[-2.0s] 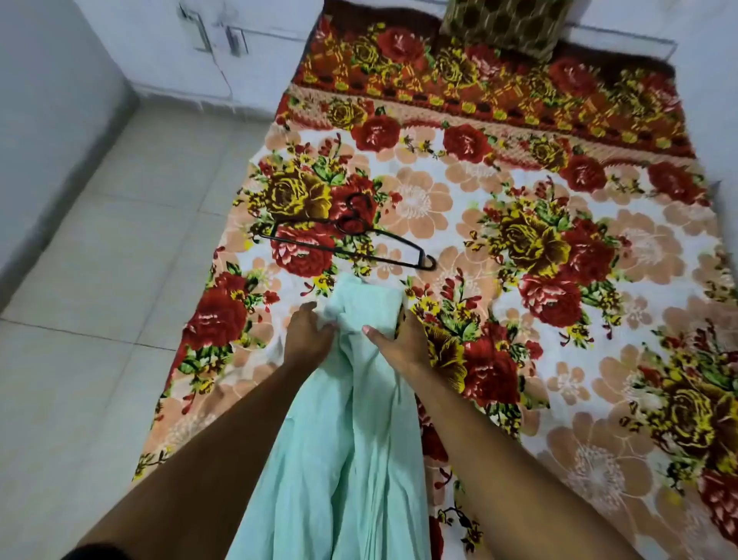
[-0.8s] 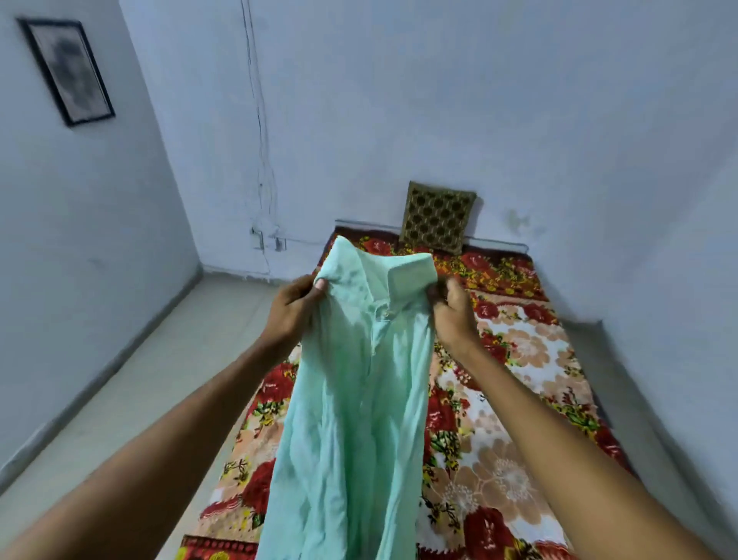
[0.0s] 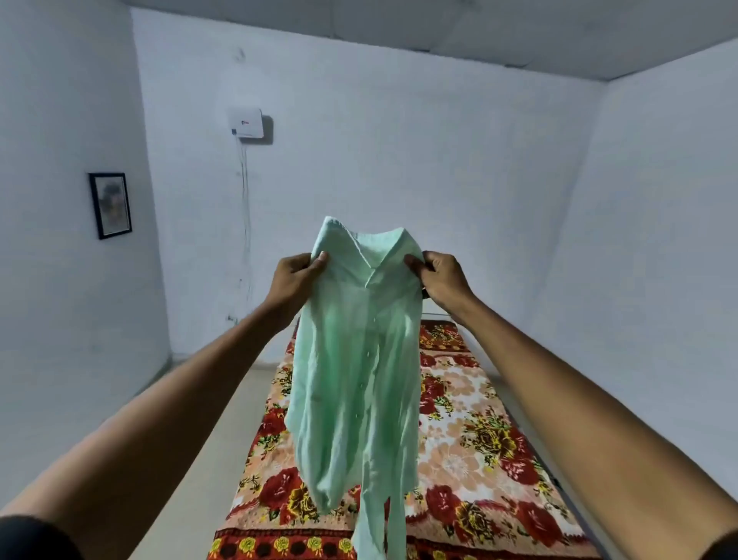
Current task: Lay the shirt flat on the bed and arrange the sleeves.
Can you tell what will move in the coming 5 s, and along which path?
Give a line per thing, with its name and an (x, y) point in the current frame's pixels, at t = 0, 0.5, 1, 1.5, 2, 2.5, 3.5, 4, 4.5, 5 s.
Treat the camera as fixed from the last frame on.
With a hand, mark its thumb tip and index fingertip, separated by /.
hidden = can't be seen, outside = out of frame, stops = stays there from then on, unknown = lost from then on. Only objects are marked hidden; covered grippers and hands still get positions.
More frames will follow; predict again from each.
mint green button-up shirt: (357, 369) (373, 446) (408, 510) outside (372, 503) (361, 447) (351, 465) (350, 476) (348, 490) (349, 505)
left hand: (325, 254)/(325, 277) (323, 271)/(321, 286) (331, 302)/(321, 337) (341, 360)/(324, 397) (336, 370)/(333, 388) (339, 356)/(338, 366) (334, 406)/(331, 414) (320, 427)/(318, 434) (310, 433)/(306, 443) (309, 465)/(305, 473)
right hand: (406, 256)/(406, 271) (413, 293)/(411, 292) (463, 308)/(454, 317) (455, 384)/(454, 385) (399, 385)/(399, 384) (379, 363)/(383, 368) (348, 424)/(340, 415) (345, 426)/(338, 417) (338, 430)/(335, 419) (320, 462)/(316, 446)

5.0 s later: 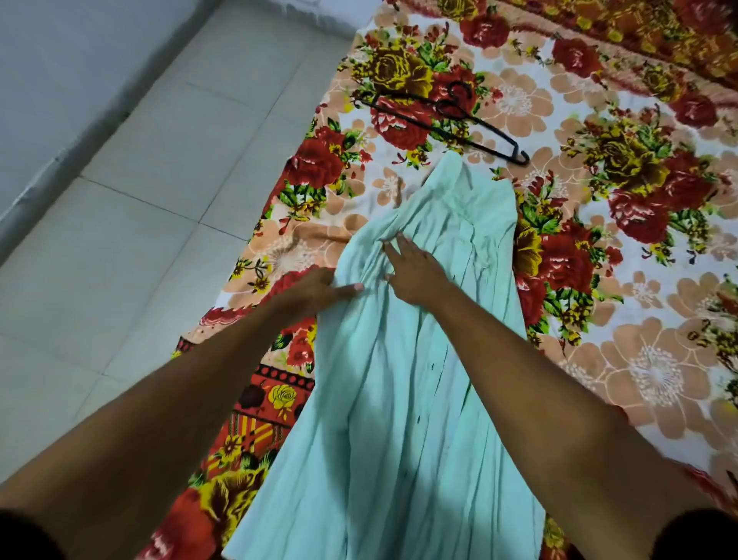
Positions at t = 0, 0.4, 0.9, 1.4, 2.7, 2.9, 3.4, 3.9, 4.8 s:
mint green button-up shirt: (415, 375) (407, 385) (409, 383) (404, 375) (380, 389) (383, 385) (399, 371) (401, 390) (415, 361)
left hand: (358, 285)/(349, 293) (324, 299)/(315, 295) (272, 326)/(270, 336) (250, 367)/(245, 355) (190, 474)/(193, 494) (178, 456)/(191, 463) (187, 468)/(166, 504) (275, 408)/(261, 356) (485, 320)/(484, 287)
right hand: (386, 274)/(388, 239) (367, 300)/(359, 271) (347, 358)/(330, 326) (325, 393)/(296, 363) (256, 411)/(223, 420) (200, 466)/(215, 457) (238, 471)/(256, 453) (307, 385)/(322, 361) (539, 316)/(539, 324)

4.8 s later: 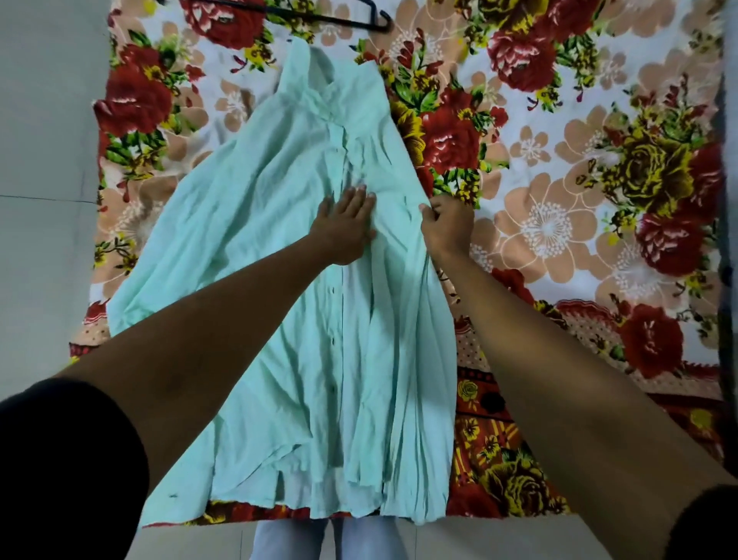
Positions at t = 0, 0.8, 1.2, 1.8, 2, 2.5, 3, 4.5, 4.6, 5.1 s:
mint green button-up shirt: (317, 289) (324, 271) (328, 271) (337, 276) (347, 276) (351, 291) (347, 296) (328, 280) (327, 283) (327, 290)
left hand: (373, 229)/(367, 193) (425, 259)/(417, 213) (446, 245)/(432, 204) (486, 288)/(499, 256) (493, 340)/(484, 330) (465, 369)/(477, 372) (457, 404)/(460, 405) (404, 277)/(382, 271) (406, 298)/(380, 286) (393, 373)/(373, 366)
right hand: (425, 208)/(428, 215) (438, 264)/(453, 260) (479, 275)/(478, 290) (526, 313)/(532, 318) (509, 351)/(515, 357) (479, 406)/(472, 402) (476, 453)/(476, 440) (400, 249)/(404, 211) (389, 270)/(402, 214) (414, 298)/(400, 270)

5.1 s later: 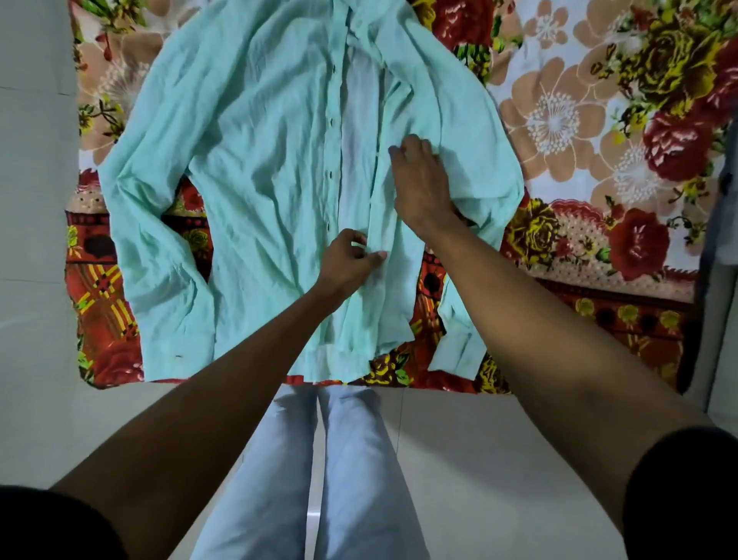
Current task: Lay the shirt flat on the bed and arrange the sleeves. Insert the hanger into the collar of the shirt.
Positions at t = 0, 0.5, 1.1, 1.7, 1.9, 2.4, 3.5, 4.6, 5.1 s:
mint green button-up shirt: (323, 167) (317, 185) (316, 186) (314, 171) (309, 167) (305, 175) (314, 171) (338, 55) (338, 76)
left hand: (385, 252)/(367, 248) (376, 324)/(360, 324) (375, 311)/(361, 308) (312, 255)/(300, 199) (311, 260)/(300, 203) (282, 295)/(286, 229) (316, 146)/(304, 119) outside outside
right hand: (410, 181)/(398, 153) (371, 263)/(388, 225) (388, 262)/(380, 236) (319, 191)/(339, 179) (318, 204)/(324, 207) (299, 266)/(307, 263) (324, 147)/(337, 139) outside outside

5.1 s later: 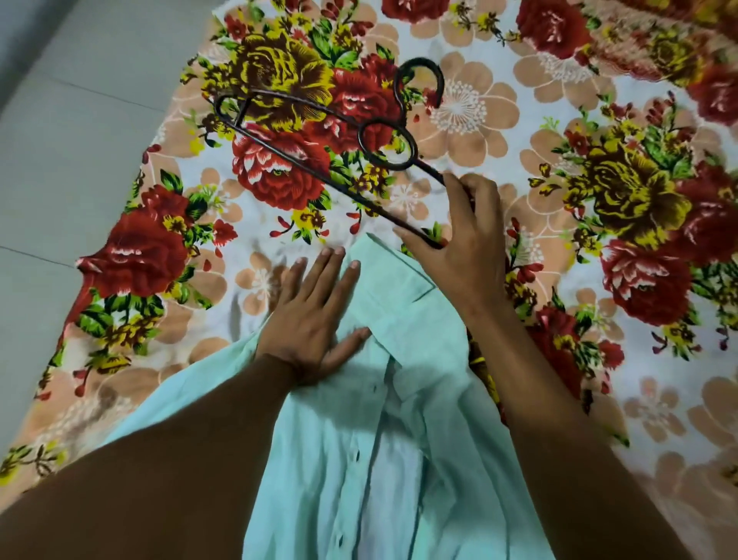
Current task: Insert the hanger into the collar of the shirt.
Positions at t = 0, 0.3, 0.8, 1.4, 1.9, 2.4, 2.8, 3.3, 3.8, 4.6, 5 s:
mint green button-up shirt: (369, 445) (357, 480) (333, 520) (333, 548) outside (340, 540) (356, 547) (358, 527) (350, 529) (322, 545) outside
black plastic hanger: (371, 162) (384, 320) (442, 501) (493, 526) (454, 481) (446, 425) (448, 379) (447, 380) (427, 382) (365, 354) (359, 404)
left hand: (364, 325)/(352, 260) (361, 330)/(349, 280) (390, 382)/(369, 362) (290, 310)/(294, 316) (336, 315)/(333, 333) (436, 417)/(445, 337) (418, 377)/(443, 300) (416, 389)/(438, 309) (384, 392)/(420, 319) (354, 402)/(362, 345) (332, 551)/(338, 519)
right hand: (405, 219)/(456, 179) (421, 341)/(479, 297) (461, 478)/(528, 439) (513, 522)/(579, 473) (484, 476)/(543, 437) (437, 400)/(472, 346) (414, 415)/(434, 414) (450, 364)/(446, 369) (548, 349)/(540, 344) (404, 405)/(387, 366) outside/(353, 544)

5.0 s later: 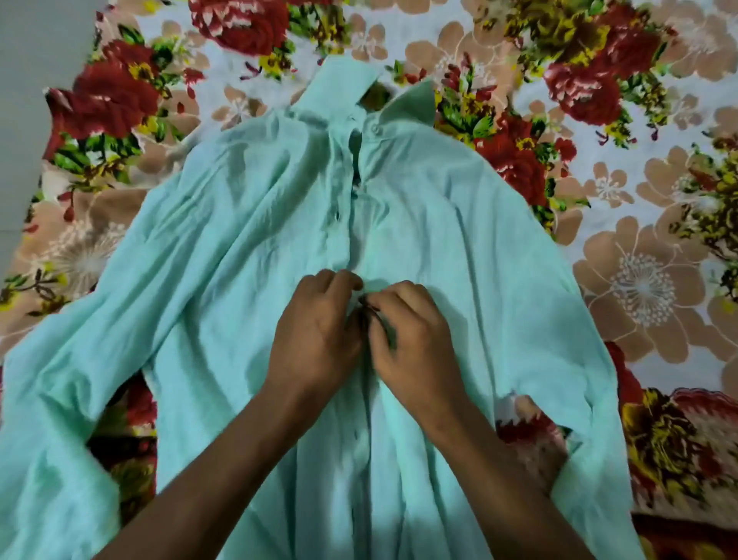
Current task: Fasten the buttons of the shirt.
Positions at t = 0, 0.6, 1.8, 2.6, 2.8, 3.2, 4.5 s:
mint green button-up shirt: (340, 346) (325, 432) (326, 473) (321, 496) (321, 491) (322, 466) (319, 412)
left hand: (354, 313)/(354, 286) (324, 529)/(327, 516) (352, 553)/outside outside outside outside (336, 460)/(344, 470)
right hand: (380, 309)/(372, 301) (374, 537)/(383, 510) outside outside outside outside (377, 466)/(371, 464)

